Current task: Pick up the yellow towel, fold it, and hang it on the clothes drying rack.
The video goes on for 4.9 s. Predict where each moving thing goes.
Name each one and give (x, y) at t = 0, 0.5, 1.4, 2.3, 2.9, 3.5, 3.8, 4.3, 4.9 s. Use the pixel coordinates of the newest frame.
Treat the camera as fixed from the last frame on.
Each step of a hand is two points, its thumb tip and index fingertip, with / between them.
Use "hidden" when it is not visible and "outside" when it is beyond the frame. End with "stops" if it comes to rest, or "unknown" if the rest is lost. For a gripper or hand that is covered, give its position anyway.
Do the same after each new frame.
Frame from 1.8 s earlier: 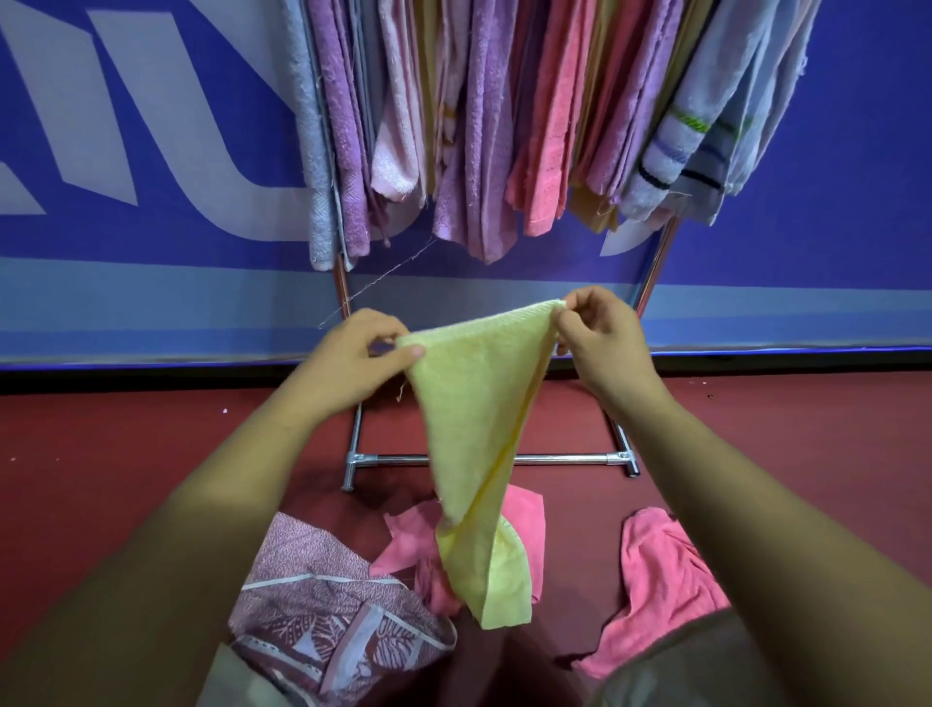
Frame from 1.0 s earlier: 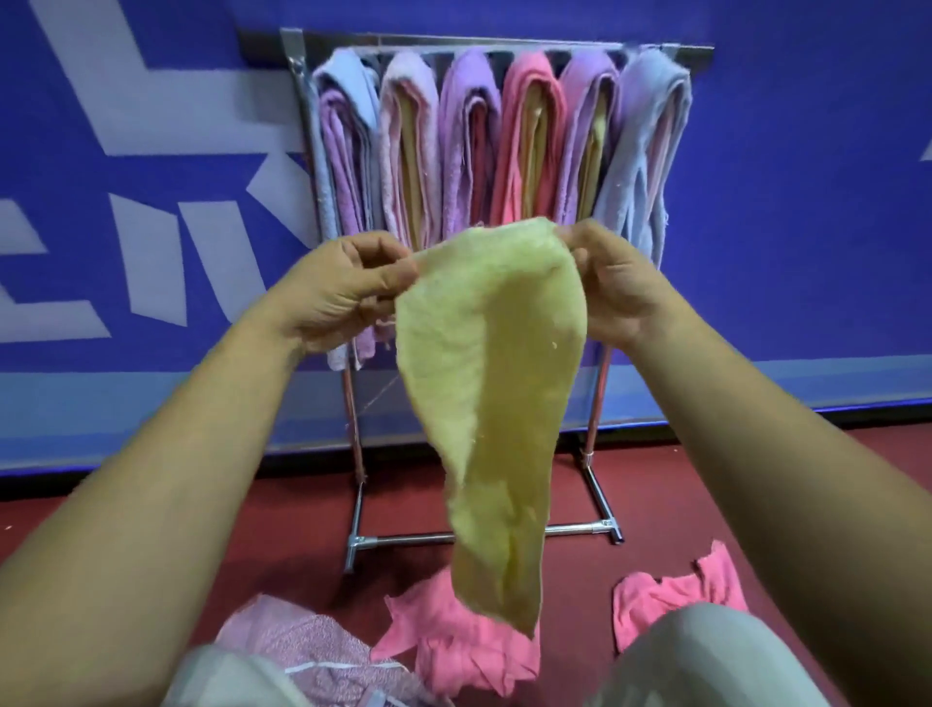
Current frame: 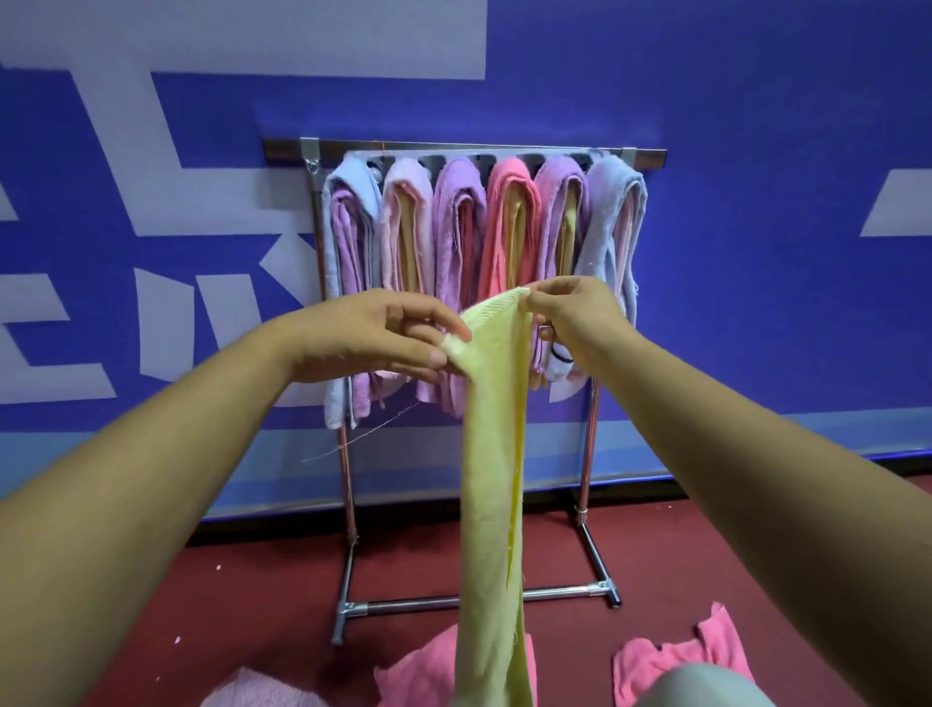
yellow towel: (492, 496) (458, 494) (439, 487) (453, 461) (420, 419) (438, 425) (431, 404) (365, 349) (323, 180)
left hand: (440, 361)/(464, 348) (459, 303)/(459, 307) (427, 307)/(423, 304) (453, 475)/(449, 470) (426, 367)/(442, 350) (428, 406)/(439, 406) (408, 348)/(436, 349) (362, 285)/(377, 303) (310, 107)/(324, 124)
right hand: (525, 304)/(521, 304) (491, 311)/(481, 308) (490, 309)/(502, 304) (484, 230)/(485, 244) (523, 411)/(525, 413) (466, 343)/(465, 362) (479, 380)/(467, 380) (396, 294)/(383, 311) (338, 123)/(344, 125)

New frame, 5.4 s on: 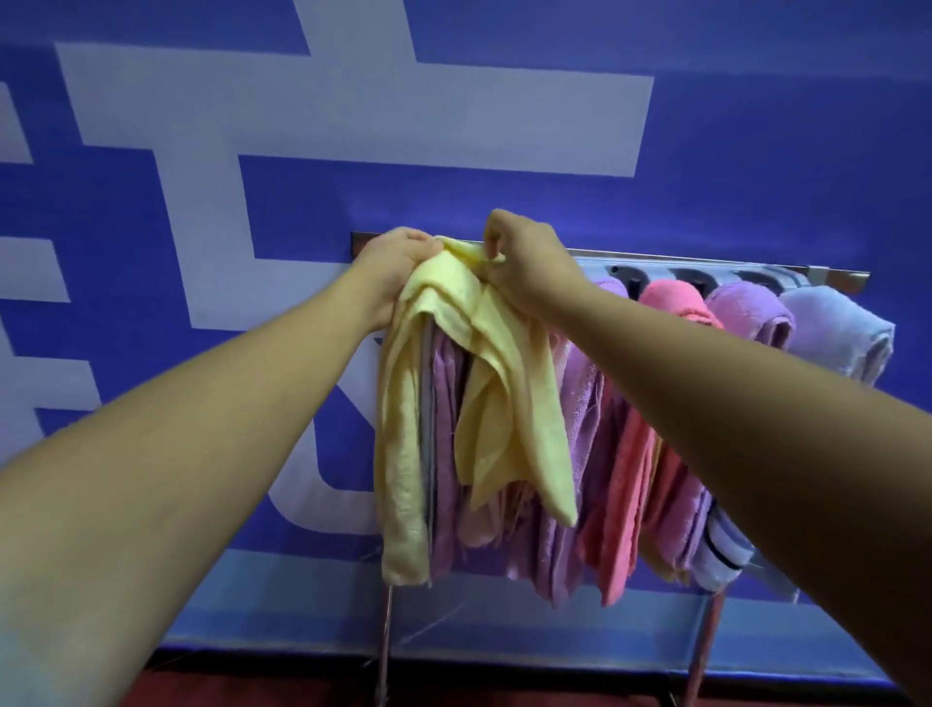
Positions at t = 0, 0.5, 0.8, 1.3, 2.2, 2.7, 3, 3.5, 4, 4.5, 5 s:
yellow towel: (473, 343) (481, 353) (473, 361) (471, 333) (469, 351) (458, 319) (463, 317) (467, 329) (467, 325) (459, 304) (461, 307)
left hand: (446, 252)/(441, 254) (447, 280)/(460, 279) (462, 301)/(476, 281) (471, 303)/(485, 285) (476, 314)/(494, 290) (440, 430)/(419, 374) (435, 446)/(416, 411) (451, 453)/(403, 408) (406, 344)/(406, 314) (425, 320)/(435, 293) (433, 317)/(449, 282)
right hand: (481, 264)/(490, 252) (505, 290)/(495, 295) (493, 356)/(508, 342) (426, 404)/(459, 342) (444, 421)/(455, 416) (466, 447)/(474, 439) (472, 486)/(468, 472) (490, 515)/(478, 520) (500, 459)/(507, 455) (491, 317)/(488, 318) (500, 328)/(502, 323)

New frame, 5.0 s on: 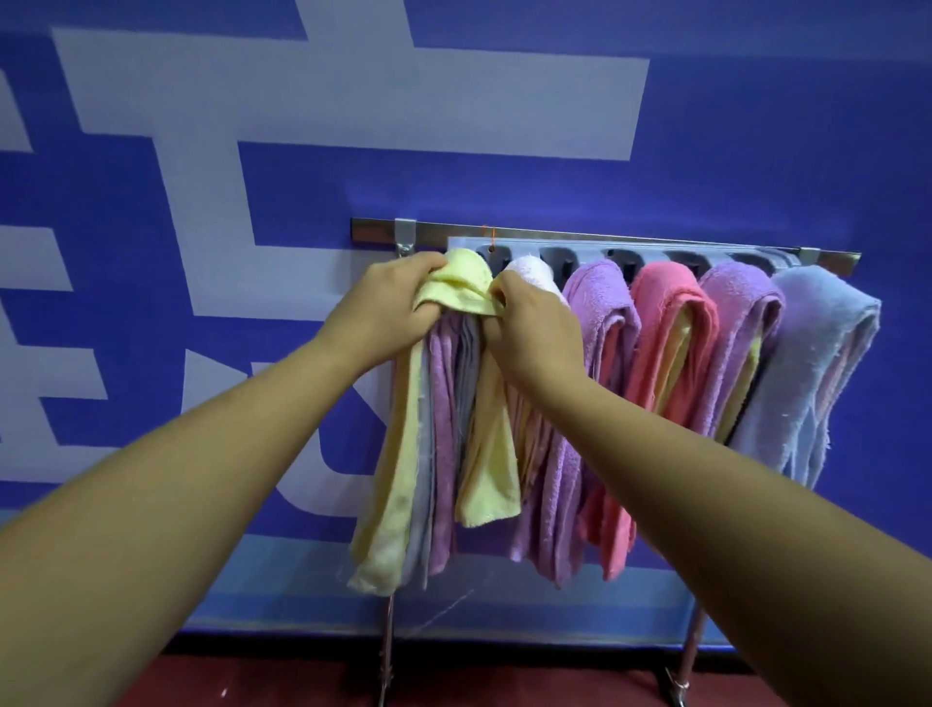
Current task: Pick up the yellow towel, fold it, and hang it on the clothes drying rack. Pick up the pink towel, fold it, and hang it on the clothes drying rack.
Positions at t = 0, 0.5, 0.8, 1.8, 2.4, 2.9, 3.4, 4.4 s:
yellow towel: (460, 292) (461, 299) (465, 296) (525, 377) stops
left hand: (434, 298)/(449, 264) (409, 290)/(445, 252) (448, 286)/(456, 258) outside outside outside outside (648, 624)/(658, 657)
right hand: (499, 309)/(501, 303) (498, 346)/(492, 334) (472, 341)/(474, 274) outside outside outside outside outside

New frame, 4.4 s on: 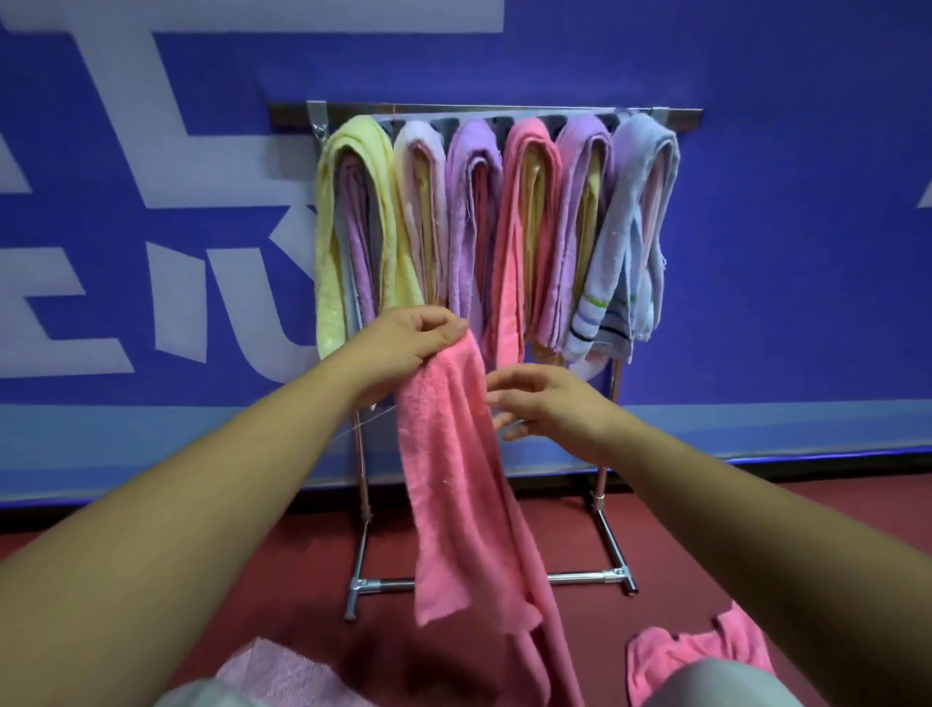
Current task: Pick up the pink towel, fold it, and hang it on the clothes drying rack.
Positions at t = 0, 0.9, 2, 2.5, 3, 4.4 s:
pink towel: (466, 510) (460, 494) (441, 489) (445, 504) (458, 456) (487, 459)
left hand: (466, 327)/(472, 345) (471, 388)/(459, 390) (455, 323)/(448, 328) (439, 328)/(431, 339) (391, 274)/(389, 286) (447, 308)/(487, 295)
right hand: (485, 405)/(481, 400) (504, 306)/(514, 318) (496, 323)/(488, 321) (477, 328)/(484, 343) (513, 275)/(517, 274) (502, 248)/(505, 246)

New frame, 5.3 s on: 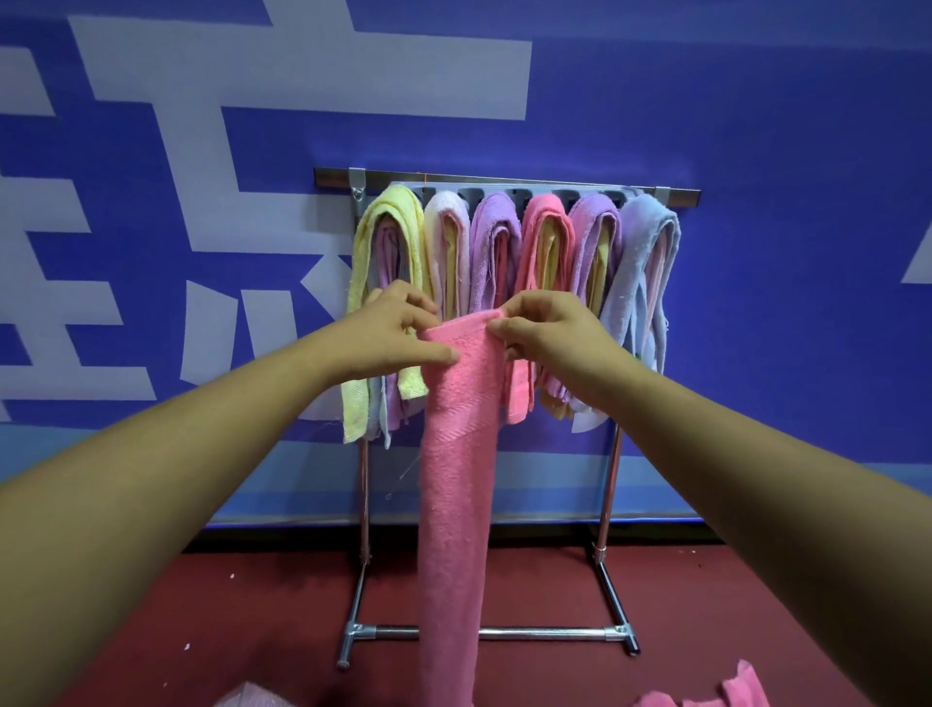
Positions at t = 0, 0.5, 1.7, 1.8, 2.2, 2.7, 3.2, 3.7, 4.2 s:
pink towel: (456, 510) (472, 504) (458, 476) (443, 460) (450, 464) (473, 447) (490, 389) (477, 260) (436, 220)
left hand: (462, 355)/(449, 357) (459, 318)/(457, 309) (442, 470)/(451, 460) (437, 434)/(447, 422) (467, 394)/(486, 391) (458, 441)/(451, 451) (474, 349)/(492, 358) (459, 218)/(464, 239) (419, 174)/(436, 167)
right hand: (491, 328)/(495, 333) (500, 304)/(506, 305) (565, 315)/(581, 322) (573, 370)/(590, 368) (466, 370)/(464, 408) (513, 364)/(513, 376) (489, 351)/(492, 367) (493, 208)/(497, 210) (450, 179)/(466, 183)

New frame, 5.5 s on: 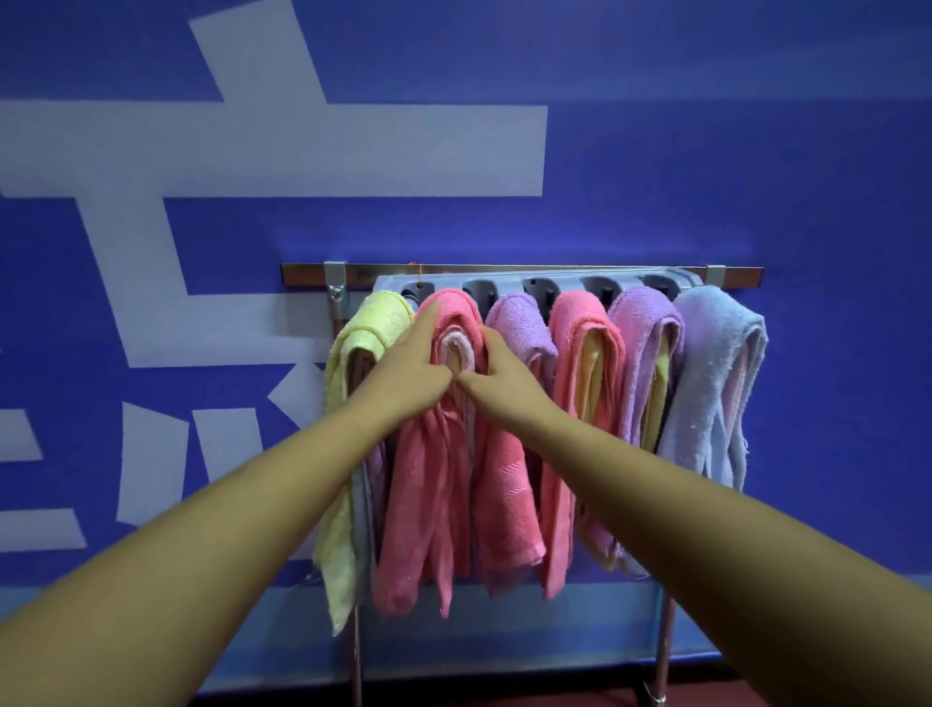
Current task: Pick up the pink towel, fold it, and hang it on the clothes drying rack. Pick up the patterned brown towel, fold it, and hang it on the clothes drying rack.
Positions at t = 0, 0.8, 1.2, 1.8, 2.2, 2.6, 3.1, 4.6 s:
left hand: (448, 366)/(451, 299) (432, 432)/(429, 410) (432, 468)/(425, 444) (418, 700)/(410, 671) outside outside outside outside
right hand: (456, 370)/(459, 335) (472, 416)/(470, 377) (466, 482)/(474, 424) (508, 691)/(522, 656) outside outside outside (588, 671)/(603, 693)

